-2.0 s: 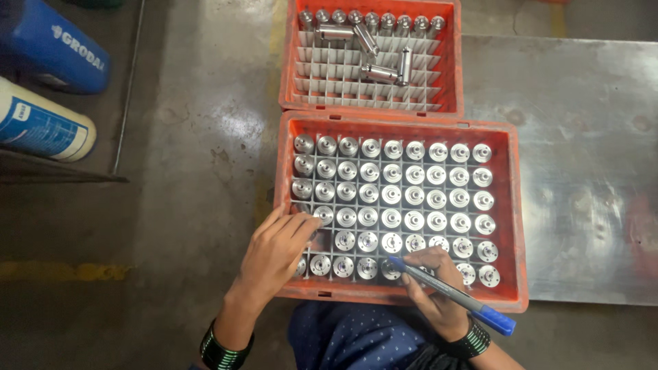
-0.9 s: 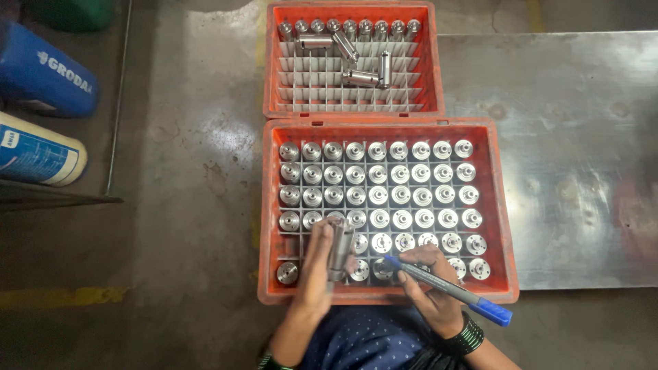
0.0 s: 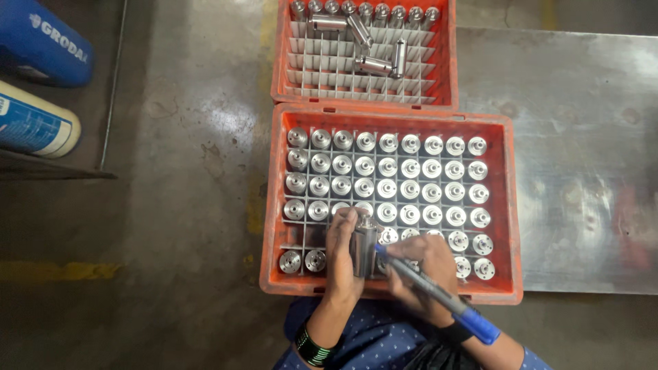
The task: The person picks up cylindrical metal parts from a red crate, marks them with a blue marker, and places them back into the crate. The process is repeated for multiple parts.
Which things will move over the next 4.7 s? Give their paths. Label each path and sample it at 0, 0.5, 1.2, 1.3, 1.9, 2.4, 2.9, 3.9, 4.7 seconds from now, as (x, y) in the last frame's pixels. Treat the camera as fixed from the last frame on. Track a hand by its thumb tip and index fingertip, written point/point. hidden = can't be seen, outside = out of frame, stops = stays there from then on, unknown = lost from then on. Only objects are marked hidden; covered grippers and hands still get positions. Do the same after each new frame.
blue marker: (436, 293) (427, 293) (393, 252) (383, 249) (405, 300) (441, 296) (431, 298) (409, 257) (439, 302)
cylindrical metal part: (363, 247) (360, 243) (300, 241) (300, 238) (293, 235) stops
cylindrical metal part: hidden hidden (366, 234) (366, 233) (348, 236) (358, 251) (362, 252) (314, 241) (316, 234)
cylindrical metal part: (388, 237) (388, 237) (388, 237) (388, 237) (388, 237) (388, 237) (388, 237) (388, 239) (357, 241)
left hand: (350, 218)/(360, 218) (341, 213)/(357, 216) (307, 254)/(313, 234) (306, 251)/(314, 234) (327, 205)/(360, 201) (341, 220)/(366, 224) (338, 217)/(359, 224) (320, 249)/(312, 229) (334, 212)/(368, 216)
right hand: (390, 270)/(396, 253) (386, 266)/(392, 254) (370, 245)/(373, 228) (366, 247)/(367, 224) (380, 303)/(385, 278) (389, 270)/(397, 254) (385, 272)/(393, 254) (384, 252)/(396, 230) (392, 295)/(404, 258)

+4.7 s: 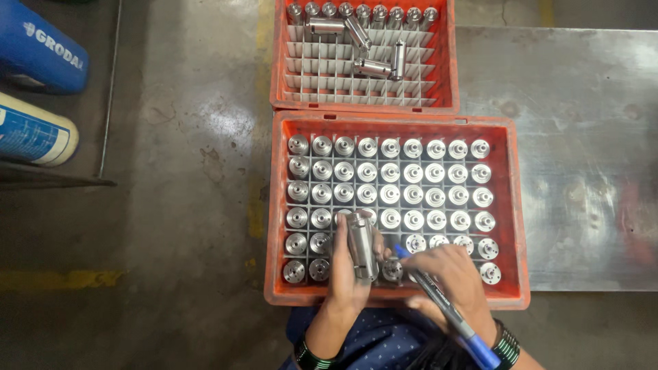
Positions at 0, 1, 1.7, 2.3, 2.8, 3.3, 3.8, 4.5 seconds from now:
blue marker: (445, 307) (426, 318) (461, 269) (448, 256) (459, 290) (476, 282) (448, 299) (438, 313)
cylindrical metal part: (361, 247) (360, 254) (353, 247) (341, 242) stops
cylindrical metal part: (415, 245) (415, 245) (414, 244) (432, 244) (379, 242) (382, 239) (369, 245) (368, 249)
left hand: (337, 217)/(371, 221) (346, 225)/(358, 225) (363, 259)/(348, 235) (383, 237)/(377, 218) (358, 218)/(380, 218) (355, 217)/(369, 208) (371, 227)/(363, 217) (354, 222)/(367, 218)
right hand: (398, 301)/(409, 264) (382, 286)/(392, 275) (426, 248)/(429, 235) (414, 259)/(426, 228) (425, 274)/(440, 239) (421, 261)/(429, 245) (402, 272)/(412, 261) (396, 282)/(404, 271)

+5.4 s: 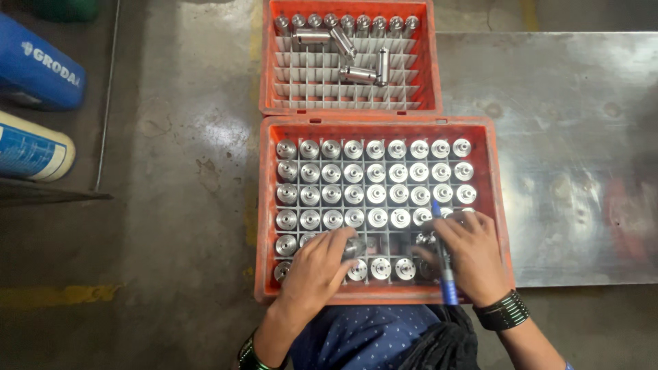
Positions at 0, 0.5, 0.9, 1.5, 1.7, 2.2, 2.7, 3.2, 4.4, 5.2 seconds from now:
blue marker: (443, 254) (456, 256) (453, 299) (468, 284) (463, 294) (424, 309) (436, 305) (469, 291) (452, 297) (464, 298)
cylindrical metal part: (426, 242) (437, 241) (370, 234) (379, 241) (366, 247) (361, 253) (362, 254) (382, 241) hidden hidden
cylindrical metal part: (448, 241) (448, 241) (448, 241) (448, 241) (448, 241) (448, 241) (448, 241) (448, 241) (385, 243) (381, 257)
left hand: (356, 263)/(350, 235) (373, 236)/(363, 217) (352, 205)/(379, 217) (371, 226)/(377, 205) (354, 225)/(365, 222) (356, 226)/(357, 222) (349, 226)/(358, 226) (387, 251)/(373, 233) (360, 217)/(388, 222) (358, 223)/(382, 226)
right hand: (419, 248)/(430, 226) (427, 255)/(439, 226) (413, 290)/(426, 253) (420, 267)/(423, 247) (410, 277)/(417, 260) (384, 278)/(389, 266) (386, 275)/(394, 265) (434, 260)/(447, 244) (418, 279)/(431, 249) (410, 278)/(418, 264)

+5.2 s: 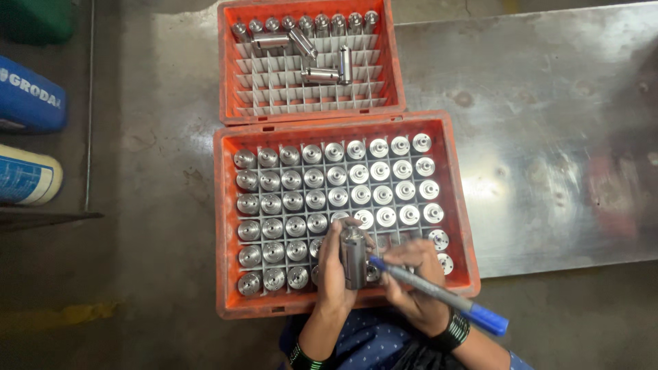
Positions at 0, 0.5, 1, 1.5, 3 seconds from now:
blue marker: (437, 294) (423, 293) (466, 261) (445, 257) (441, 303)
cylindrical metal part: (354, 258) (352, 258) (367, 252) (364, 246) hidden
cylindrical metal part: (438, 239) (438, 239) (434, 238) (433, 238) (369, 260)
left hand: (332, 225)/(357, 226) (328, 226)/(350, 230) (376, 267)/(365, 244) (355, 240)/(350, 228) (348, 226)/(372, 234)
right hand: (384, 277)/(390, 262) (380, 273)/(388, 262) (434, 247)/(439, 228) (427, 255)/(427, 217) (393, 281)/(400, 266)

